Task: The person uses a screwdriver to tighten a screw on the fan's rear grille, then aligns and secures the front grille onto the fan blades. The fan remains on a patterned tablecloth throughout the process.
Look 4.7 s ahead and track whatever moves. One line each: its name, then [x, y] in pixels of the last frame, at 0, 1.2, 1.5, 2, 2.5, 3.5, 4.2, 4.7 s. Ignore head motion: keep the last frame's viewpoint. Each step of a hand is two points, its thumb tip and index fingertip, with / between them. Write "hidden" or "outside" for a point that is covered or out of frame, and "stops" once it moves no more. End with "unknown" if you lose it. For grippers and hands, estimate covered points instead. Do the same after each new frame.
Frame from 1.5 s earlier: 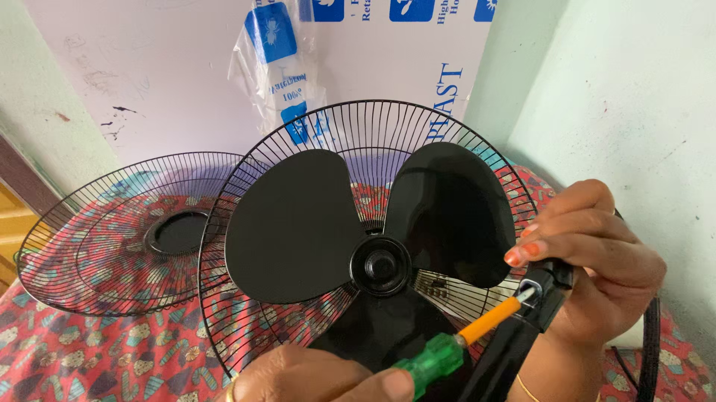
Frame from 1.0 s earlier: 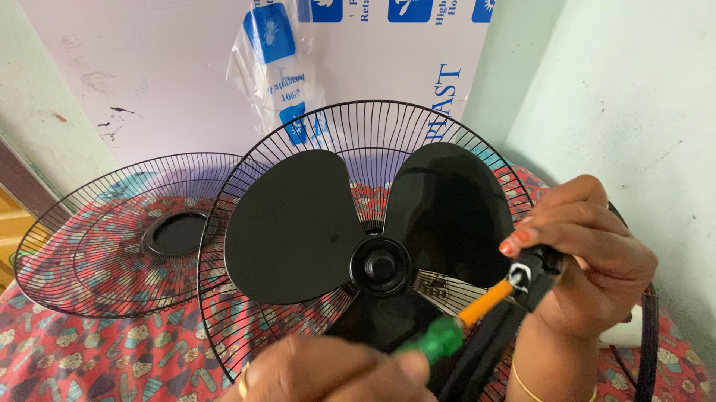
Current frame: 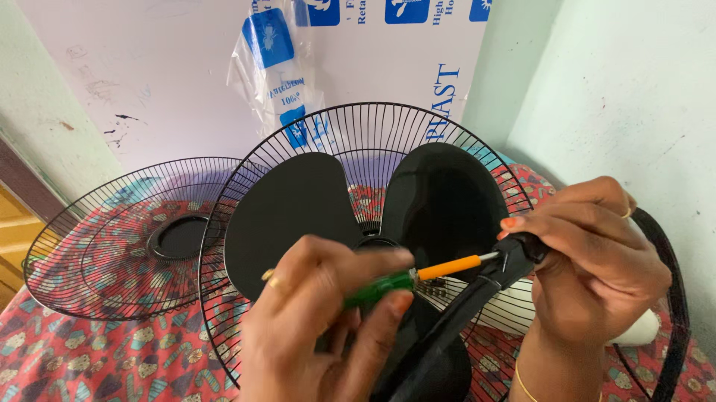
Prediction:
green and orange screwdriver: [405, 278] [370, 263] [360, 275] [362, 279] [383, 271] [370, 285] [357, 269] [380, 257]
black plastic grille locking ring: [515, 259] [472, 246] [467, 246] [464, 248] [460, 247] [460, 244] [456, 240] [447, 238]
left hand: [401, 298]/[393, 262] [361, 283]/[355, 259] [363, 298]/[338, 254] [382, 285]/[373, 269] [375, 286]/[374, 271] [385, 292]/[372, 261] [377, 281]/[359, 258] [365, 259]/[360, 275]
right hand: [512, 228]/[520, 224] [475, 232]/[487, 214] [469, 227]/[478, 215] [463, 232]/[476, 217] [462, 233]/[475, 217] [469, 229]/[474, 214] [460, 229]/[471, 210] [459, 225]/[464, 207]

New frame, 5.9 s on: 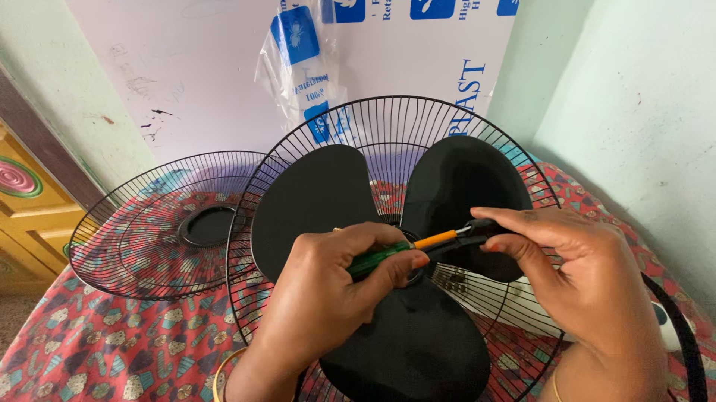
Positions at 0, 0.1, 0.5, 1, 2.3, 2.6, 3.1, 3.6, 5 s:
green and orange screwdriver: [403, 248] [403, 247] [387, 243] [393, 245] [394, 241] [392, 249] [389, 242] [390, 250] [385, 243]
black plastic grille locking ring: [479, 231] [479, 230] [462, 233] [465, 233] [478, 229] [472, 233] [472, 232] [465, 231] [462, 232]
left hand: [414, 261]/[407, 246] [413, 261]/[404, 238] [402, 252]/[391, 217] [395, 255]/[386, 253] [361, 220]/[364, 223] [379, 228]/[390, 256] [401, 251]/[385, 240] [380, 240]/[376, 271] [393, 257]/[378, 237]
right hand: [496, 235]/[483, 205] [501, 233]/[485, 208] [491, 233]/[472, 212] [484, 232]/[472, 209] [489, 228]/[486, 203] [495, 230]/[480, 208] [496, 230]/[483, 206] [490, 229]/[472, 208] [487, 233]/[467, 213]

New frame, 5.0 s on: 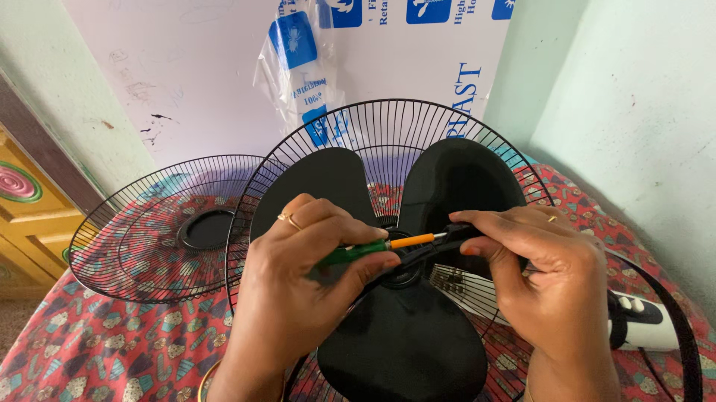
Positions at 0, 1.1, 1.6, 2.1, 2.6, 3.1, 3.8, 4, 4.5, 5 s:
green and orange screwdriver: [380, 246] [387, 264] [386, 264] [336, 240] [357, 272] [346, 234] [389, 338] [409, 350] [406, 341] [410, 331]
black plastic grille locking ring: [456, 234] [450, 250] [448, 255] [456, 249] [450, 233] [470, 223] [547, 290] [555, 290] [542, 287] [525, 264]
left hand: [388, 260]/[373, 240] [384, 265]/[369, 260] [385, 255]/[360, 257] [341, 239]/[337, 234] [370, 294]/[364, 276] [342, 255]/[349, 205] [384, 378]/[349, 324] [392, 381]/[357, 343] [408, 368]/[360, 325] [417, 339]/[372, 322]
right hand: [481, 235]/[461, 215] [477, 250]/[458, 225] [479, 260]/[456, 227] [507, 245]/[469, 214] [504, 226]/[486, 208] [518, 189]/[505, 191] [543, 252]/[555, 241] [553, 255]/[561, 241] [535, 253]/[551, 240] [535, 237]/[546, 237]

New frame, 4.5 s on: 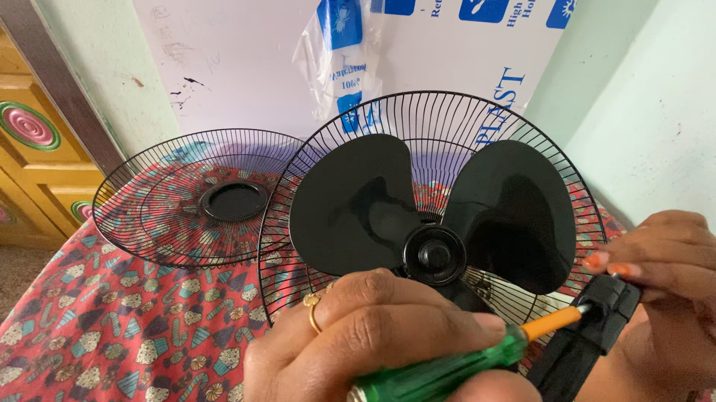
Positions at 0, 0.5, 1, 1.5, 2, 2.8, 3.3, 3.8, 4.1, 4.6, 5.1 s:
green and orange screwdriver: [492, 351] [497, 341] [480, 324] [427, 254] [418, 234] [360, 198] [187, 261] [182, 306] stops
black plastic grille locking ring: [602, 310] [588, 284] [578, 290] [522, 235] [516, 223] [519, 218] [492, 177] [504, 168] [512, 162] [573, 143] [516, 39]
left hand: [531, 384]/[473, 330] [541, 354]/[498, 329] [469, 367]/[463, 336] [405, 291]/[433, 275] [423, 246]/[414, 232] [346, 211]/[348, 185] [163, 263]/[159, 250] [222, 217]/[221, 193] [362, 289]/[359, 253] [348, 160]/[344, 151] [295, 132]/[289, 126]
right hand: [596, 275]/[621, 263] [604, 258]/[616, 259] [619, 259]/[607, 253] [596, 222]/[576, 230] [580, 213]/[568, 224] [592, 219]/[573, 218] [572, 230]/[563, 223] unknown

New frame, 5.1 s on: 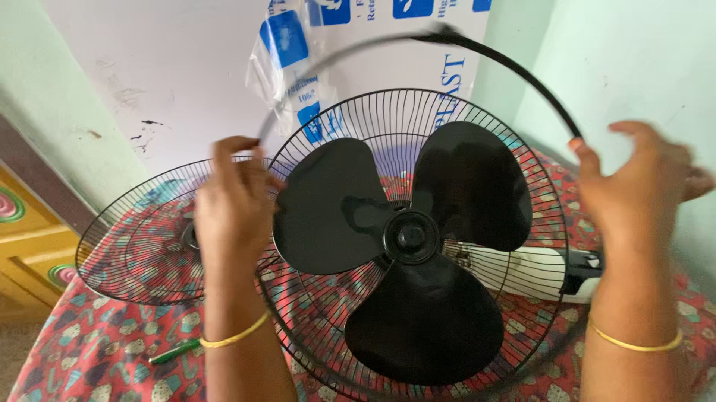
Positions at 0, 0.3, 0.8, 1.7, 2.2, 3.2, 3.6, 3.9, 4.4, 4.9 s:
black plastic grille locking ring: [441, 33] [399, 62] [391, 82] [392, 86] [388, 85] [393, 80] [397, 82] [386, 122] [379, 96] [387, 89]
left hand: [262, 153]/[255, 149] [252, 151]/[245, 153] [268, 182]/[259, 176] [269, 195]/[260, 185] [264, 196]/[261, 189] [273, 190]/[264, 188] [259, 227]/[253, 222] [260, 236]/[255, 232] [257, 233]/[254, 228] [262, 229]/[257, 223]
right hand: [586, 151]/[613, 139] [560, 155]/[561, 156] [551, 158]/[552, 162] [559, 189]/[554, 179] [560, 176]/[562, 193] [566, 177]/[573, 201] [562, 175]/[566, 184] [561, 177]/[566, 202] [583, 171]/[557, 181] [583, 178]/[567, 188]

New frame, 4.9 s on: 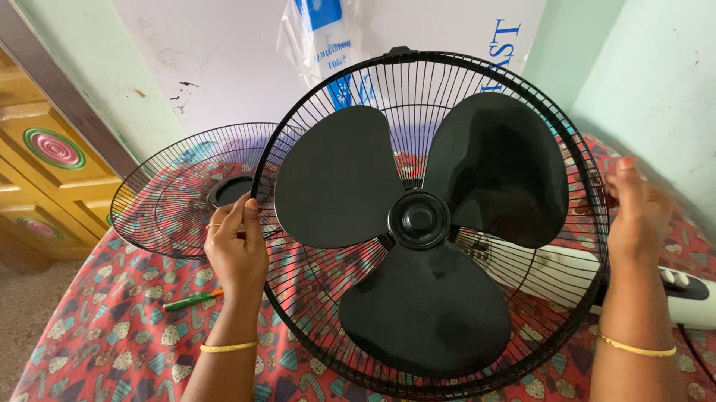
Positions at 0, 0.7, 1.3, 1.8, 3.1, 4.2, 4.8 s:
left hand: [254, 201]/[251, 194] [291, 123]/[291, 120] [394, 47]/[395, 52] [385, 59]/[387, 49] [369, 60]/[372, 61] [311, 112]/[298, 112] [266, 169]/[260, 166]
right hand: [628, 172]/[608, 182] [589, 178]/[603, 174] [592, 176]/[609, 166] [593, 176]/[602, 171] [595, 175]/[613, 182] [589, 182]/[609, 218] [586, 180]/[600, 213]

